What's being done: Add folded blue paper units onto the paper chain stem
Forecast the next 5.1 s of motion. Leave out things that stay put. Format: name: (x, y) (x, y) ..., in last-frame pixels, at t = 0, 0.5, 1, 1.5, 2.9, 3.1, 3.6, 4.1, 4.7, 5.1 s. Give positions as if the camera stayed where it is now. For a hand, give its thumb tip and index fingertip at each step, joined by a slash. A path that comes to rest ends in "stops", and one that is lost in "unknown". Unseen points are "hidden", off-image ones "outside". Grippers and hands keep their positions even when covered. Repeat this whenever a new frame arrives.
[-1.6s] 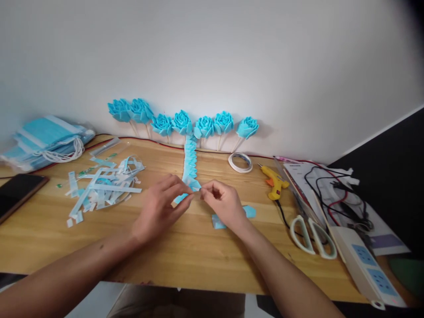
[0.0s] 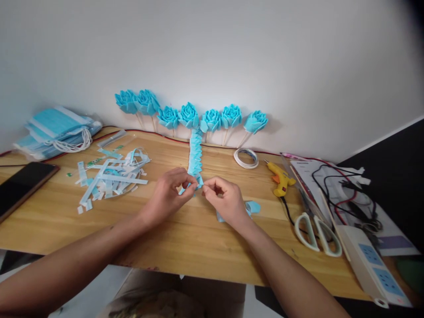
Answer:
left hand: (195, 183)/(196, 188) (187, 171)/(191, 164) (191, 173)/(188, 185) (194, 178)/(189, 188) (198, 185)/(195, 191) (197, 185)/(196, 188) (198, 187)/(199, 187) (198, 186)/(198, 185) (194, 184)/(196, 188) (193, 182)/(193, 188)

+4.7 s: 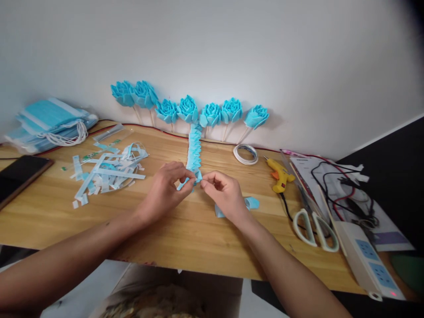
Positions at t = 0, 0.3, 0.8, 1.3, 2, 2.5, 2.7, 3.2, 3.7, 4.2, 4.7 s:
left hand: (192, 178)/(195, 183) (192, 176)/(191, 182) (188, 168)/(187, 175) (191, 174)/(193, 176) (194, 179)/(196, 180) (194, 181)/(197, 181) (196, 182)/(198, 183) (194, 173)/(196, 178) (195, 180)/(193, 187) (194, 181)/(191, 187) (196, 183)/(191, 191)
right hand: (202, 183)/(202, 186) (205, 178)/(205, 182) (207, 176)/(208, 181) (204, 179)/(206, 183) (203, 179)/(205, 184) (205, 179)/(202, 181) (203, 177)/(204, 181) (202, 179)/(203, 181) (202, 182)/(198, 177) (200, 185)/(198, 190) (200, 184)/(198, 188)

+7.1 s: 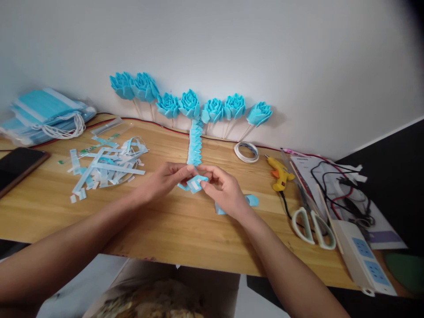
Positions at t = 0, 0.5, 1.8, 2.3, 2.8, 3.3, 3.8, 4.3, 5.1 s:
folded blue paper petal: (197, 184) (203, 176) (200, 173) (200, 175) (203, 174) (202, 176) (203, 176) (200, 174) (198, 175)
left hand: (195, 168)/(196, 182) (198, 178)/(194, 184) (196, 174)/(194, 166) (194, 172)/(195, 164) (199, 177)/(198, 177) (197, 179)/(195, 181) (198, 179)/(196, 183) (172, 152)/(171, 158) (171, 160)/(175, 158)
right hand: (201, 183)/(196, 170) (200, 182)/(197, 167) (202, 178)/(212, 186) (201, 180)/(212, 189) (202, 180)/(211, 189) (201, 182)/(209, 190) (202, 182)/(209, 190) (203, 179)/(212, 188) (199, 182)/(206, 190)

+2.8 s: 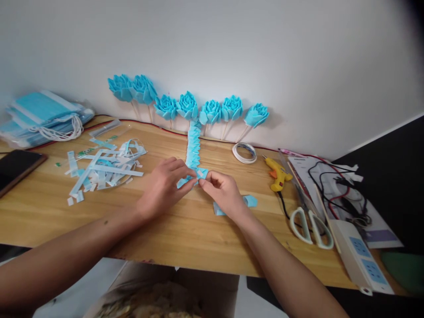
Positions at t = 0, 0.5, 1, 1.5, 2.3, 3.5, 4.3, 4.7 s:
left hand: (197, 178)/(196, 178) (195, 180)/(193, 182) (196, 180)/(194, 184) (170, 153)/(169, 159) (169, 161)/(173, 159) (192, 168)/(189, 172) (189, 173)/(184, 180) (193, 175)/(188, 186)
right hand: (200, 181)/(209, 190) (199, 183)/(207, 191) (200, 183)/(207, 191) (201, 180)/(210, 189) (197, 183)/(204, 191) (201, 179)/(203, 184) (204, 177)/(199, 182) (204, 176)/(203, 182)

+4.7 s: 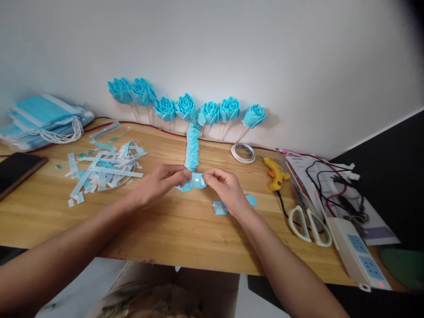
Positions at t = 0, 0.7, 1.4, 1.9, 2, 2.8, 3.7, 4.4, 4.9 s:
folded blue paper petal: (197, 181) (197, 184) (196, 176) (199, 170) (200, 171) (199, 172) stops
left hand: (192, 175)/(187, 186) (190, 180)/(186, 187) (188, 169)/(186, 174) (194, 179)/(195, 179) (193, 178)/(195, 179) (192, 180)/(194, 182) stops

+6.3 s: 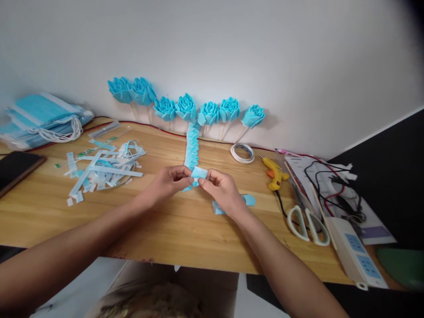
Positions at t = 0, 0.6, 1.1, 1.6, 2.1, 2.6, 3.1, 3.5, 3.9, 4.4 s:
folded blue paper petal: (199, 174) (196, 170) (196, 174) (194, 175) (198, 173) (184, 209) (174, 142) (176, 148) (202, 168) (185, 201)
small white tape backing strip: (195, 183) hidden hidden hidden (213, 153) (123, 148) hidden hidden hidden hidden
left hand: (196, 179)/(191, 183) (194, 176)/(190, 180) (193, 181)/(191, 184) (194, 179)/(192, 183) (193, 179)/(188, 183) (170, 215)/(178, 212) (166, 149)/(162, 162) (177, 157)/(174, 166) (180, 173)/(183, 175) (178, 188)/(179, 194)
right hand: (199, 180)/(210, 188) (201, 179)/(197, 182) (199, 181)/(196, 184) (199, 181)/(195, 183) (216, 153)/(212, 159) (124, 152)/(120, 150) (181, 137)/(179, 136) (184, 152)/(185, 157) (209, 167)/(210, 174) (192, 199)/(191, 203)

